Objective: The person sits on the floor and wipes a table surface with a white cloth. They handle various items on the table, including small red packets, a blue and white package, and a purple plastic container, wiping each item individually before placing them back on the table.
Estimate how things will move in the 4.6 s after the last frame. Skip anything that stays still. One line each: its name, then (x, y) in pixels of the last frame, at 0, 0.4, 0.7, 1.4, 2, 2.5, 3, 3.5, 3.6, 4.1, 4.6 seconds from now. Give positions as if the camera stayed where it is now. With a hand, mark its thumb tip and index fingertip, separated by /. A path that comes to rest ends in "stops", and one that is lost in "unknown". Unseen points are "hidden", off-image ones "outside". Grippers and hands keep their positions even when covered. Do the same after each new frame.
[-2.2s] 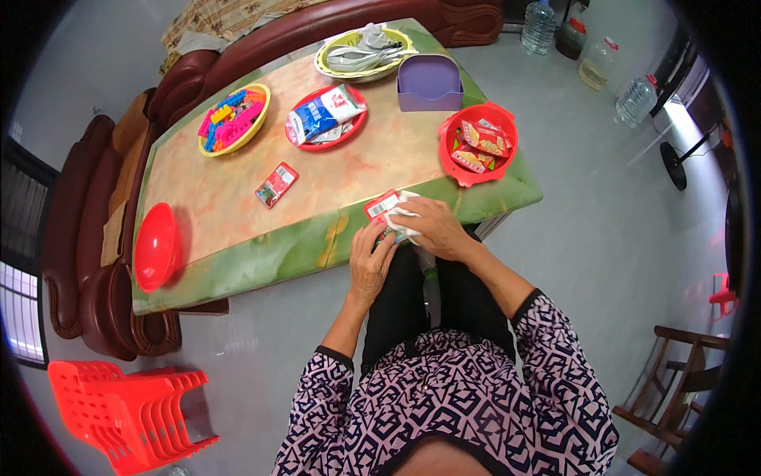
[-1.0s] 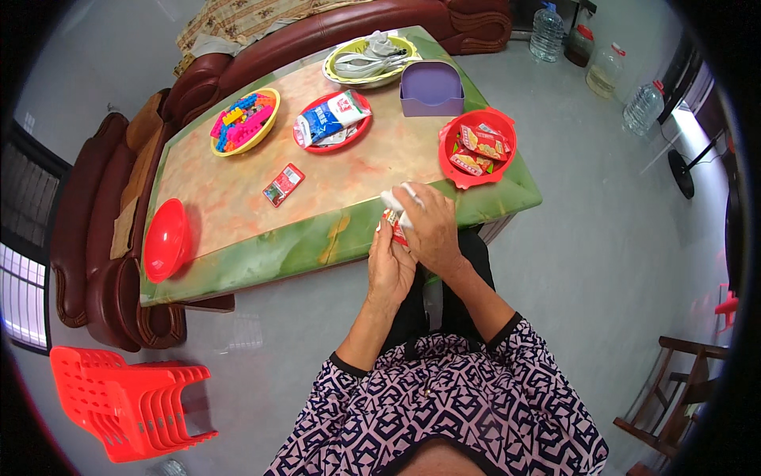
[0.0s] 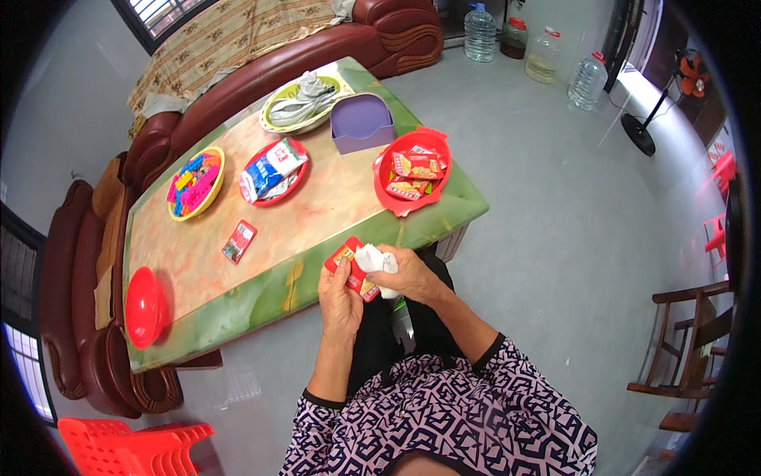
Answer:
white wiping cloth: (377, 264) (404, 292) (407, 293) (412, 290) (405, 296) (402, 307) (331, 256) (315, 234) (314, 237) (332, 259) (325, 253)
small red packet: (354, 269) (369, 219) (403, 167) stops
small red packet: (239, 242) (239, 242) (239, 242) (239, 242) (277, 240) (327, 249) (328, 250) (329, 261) (328, 261) (328, 254) (328, 251)
left hand: (343, 258)/(343, 247) (351, 210)/(345, 201) (392, 157)/(378, 146) (310, 188)/(287, 177) (292, 248)/(268, 238) (345, 261)/(311, 244) (338, 268)/(313, 245) (330, 268)/(311, 250) (329, 266)/(310, 250) (327, 266)/(317, 256) (325, 264)/(316, 255)
right hand: (368, 280)/(364, 263) (395, 302)/(391, 291) (401, 302)/(399, 291) (407, 298)/(403, 292) (404, 305)/(402, 295) (400, 316)/(397, 305) (343, 262)/(331, 244) (323, 238)/(309, 224) (325, 241)/(312, 228) (341, 265)/(327, 255) (339, 262)/(319, 251)

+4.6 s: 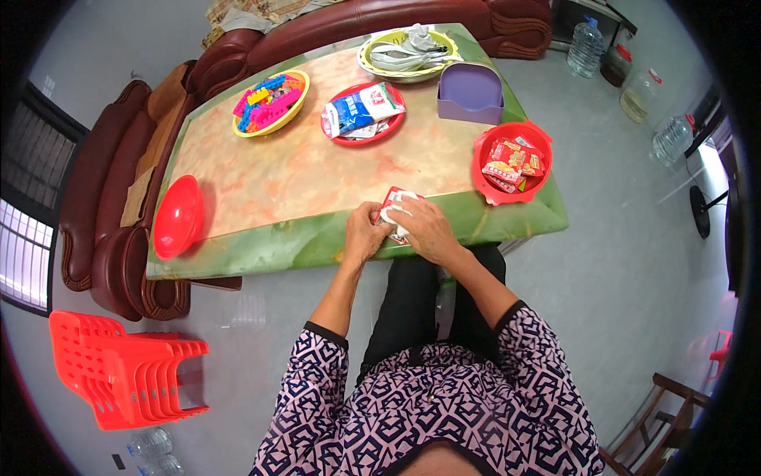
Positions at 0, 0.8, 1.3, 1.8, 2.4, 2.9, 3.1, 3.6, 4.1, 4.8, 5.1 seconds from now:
white wiping cloth: (397, 214) (394, 224) (398, 223) (408, 181) (402, 218) (386, 198) (371, 245) (402, 206) (410, 212) (387, 204) (390, 245)
small red packet: (400, 212) (380, 211) (384, 209) (410, 229) (383, 214) (382, 225) (389, 227) (381, 221) (388, 223) (389, 233) (398, 225)
left hand: (391, 225)/(383, 212) (369, 204)/(390, 197) (365, 209)/(398, 197) (387, 217)/(411, 205) (355, 207)/(396, 186) (344, 213)/(393, 187) (340, 216)/(395, 193) (370, 215)/(393, 198) (368, 213)/(392, 195) (355, 225)/(407, 202) (345, 228)/(404, 207)
right hand: (408, 227)/(392, 210) (397, 238)/(391, 214) (401, 240)/(391, 216) (412, 193)/(410, 174) (407, 229)/(400, 203) (393, 222)/(382, 191) (376, 266)/(361, 239) (400, 228)/(411, 194) (419, 232)/(416, 198) (391, 224)/(383, 200) (400, 260)/(386, 243)

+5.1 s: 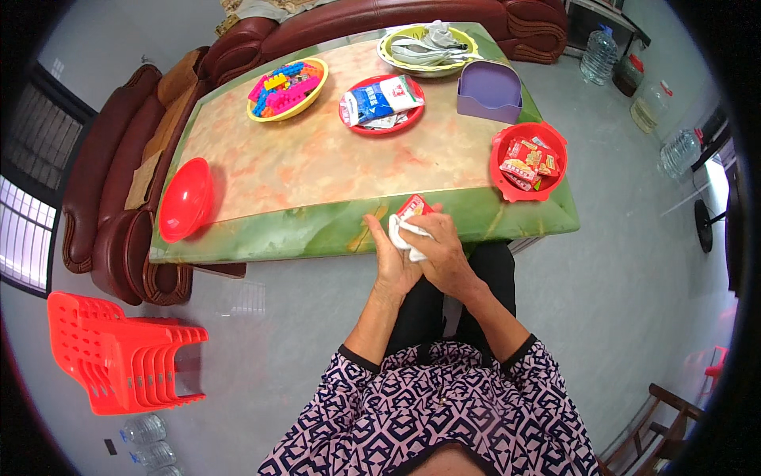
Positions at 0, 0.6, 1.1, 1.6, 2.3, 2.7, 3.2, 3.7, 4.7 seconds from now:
white wiping cloth: (405, 236) (414, 194) (412, 240) (424, 207) (435, 212) (459, 220) (435, 208) (415, 199) (452, 222)
small red packet: (415, 215) (403, 218) (418, 213) (405, 219) (404, 214) (423, 211) (413, 224) (416, 220) (532, 149)
left hand: (361, 216)/(420, 199) (399, 210)/(420, 195) (381, 208)/(422, 192) (390, 210)/(414, 195) (375, 206)/(400, 183) (395, 204)/(410, 191) (408, 215)/(411, 208) (410, 203)/(418, 202) (514, 128)/(509, 127)
right hand: (415, 251)/(402, 233) (420, 209)/(421, 182) (417, 255)/(412, 230) (424, 226)/(432, 198) (432, 227)/(437, 201) (441, 221)/(438, 208) (440, 221)/(451, 199) (426, 210)/(421, 193) (450, 225)/(449, 216)

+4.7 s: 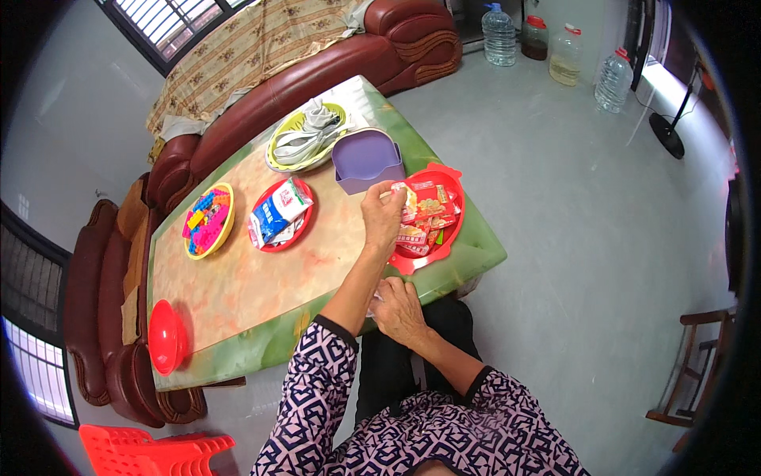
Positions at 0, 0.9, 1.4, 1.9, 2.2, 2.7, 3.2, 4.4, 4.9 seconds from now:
white wiping cloth: (375, 303) (372, 301) (376, 298) (374, 297) (373, 299) (374, 300) (379, 285) (321, 317) (314, 263)
blue and white package: (279, 212) (279, 212) (256, 248) (245, 272) (243, 273) (236, 268) (326, 299) (326, 295) (333, 302)
shallow red plate: (283, 215) (283, 214) (258, 250) (248, 274) stops
pile of white sachets: (288, 230) (288, 230) (254, 271) (248, 274) (244, 277) (237, 281) stops
left hand: (400, 188)/(398, 187) (309, 233)/(302, 227) (263, 288)/(260, 281) (244, 280)/(235, 296) (242, 278)/(237, 281) (234, 269)/(220, 273) (325, 303)/(309, 290) (353, 318)/(290, 299) (364, 327)/(311, 293)
right hand: (373, 308)/(370, 299) (384, 308)/(371, 293) (387, 307)/(373, 289) (386, 305)/(373, 287) (387, 305)/(372, 290) (387, 306)/(373, 290) (382, 292)/(376, 272) (331, 330)/(318, 320) (320, 268)/(313, 258)

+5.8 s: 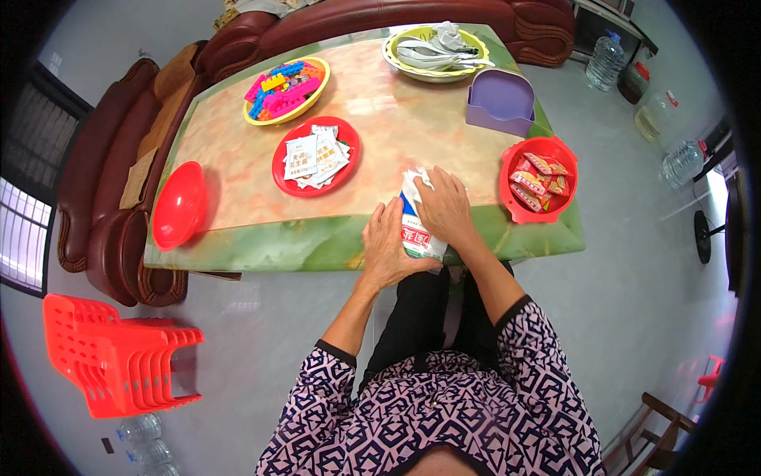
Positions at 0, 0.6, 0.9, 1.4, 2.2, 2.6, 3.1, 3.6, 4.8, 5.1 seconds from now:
white wiping cloth: (415, 186) (413, 234) (444, 172) (426, 196) (423, 257) (428, 212) (434, 192) (374, 288) (389, 295) (354, 241)
blue and white package: (423, 219) (426, 213) (422, 209) (402, 215) (412, 212) (409, 218) (410, 218) (402, 242) (394, 248) (408, 246)
left hand: (435, 264)/(398, 200) (429, 256)/(392, 199) (418, 234)/(399, 198) (399, 202)/(394, 189) (378, 197)/(394, 193) (381, 200)/(399, 194) (372, 198)/(393, 190) (395, 215)/(423, 211) (393, 213)/(419, 215) (401, 212)/(426, 214)
right hand: (419, 201)/(416, 179) (421, 248)/(415, 223) (441, 189)/(447, 167) (425, 217)/(429, 193) (433, 271)/(422, 253) (438, 226)/(435, 199) (426, 206)/(420, 180) (388, 294)/(372, 265) (405, 290)/(384, 273) (370, 251)/(360, 223)

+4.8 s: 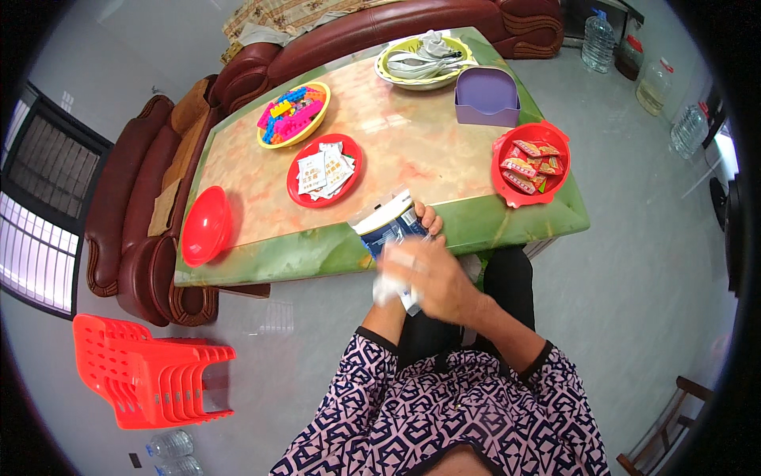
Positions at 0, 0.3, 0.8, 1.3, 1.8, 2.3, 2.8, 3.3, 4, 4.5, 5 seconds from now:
white wiping cloth: (391, 283) (358, 237) (389, 197) (421, 283) (392, 302) (385, 258) (415, 220) (410, 167) (412, 228) (415, 216) (451, 214)
blue and white package: (398, 244) (411, 241) (398, 258) (391, 241) (401, 239) (393, 228) (416, 206) (416, 214) (418, 208) (404, 212) (417, 215)
left hand: (395, 211)/(418, 211) (401, 210)/(425, 209) (398, 204)/(418, 185) (373, 201)/(398, 172) (390, 205)/(426, 189) (402, 203)/(427, 196) (393, 184)/(390, 188) (389, 204)/(378, 198) (391, 203)/(382, 197) (390, 199)/(387, 200) (397, 201)/(387, 200)
right hand: (408, 279)/(384, 262) (373, 246)/(362, 221) (402, 215)/(399, 189) (426, 293)/(416, 267) (415, 310)/(392, 296) (399, 274)/(387, 253) (432, 237)/(419, 213) (420, 185)/(408, 164) (425, 243)/(406, 234) (429, 226)/(416, 210) (458, 227)/(450, 209)

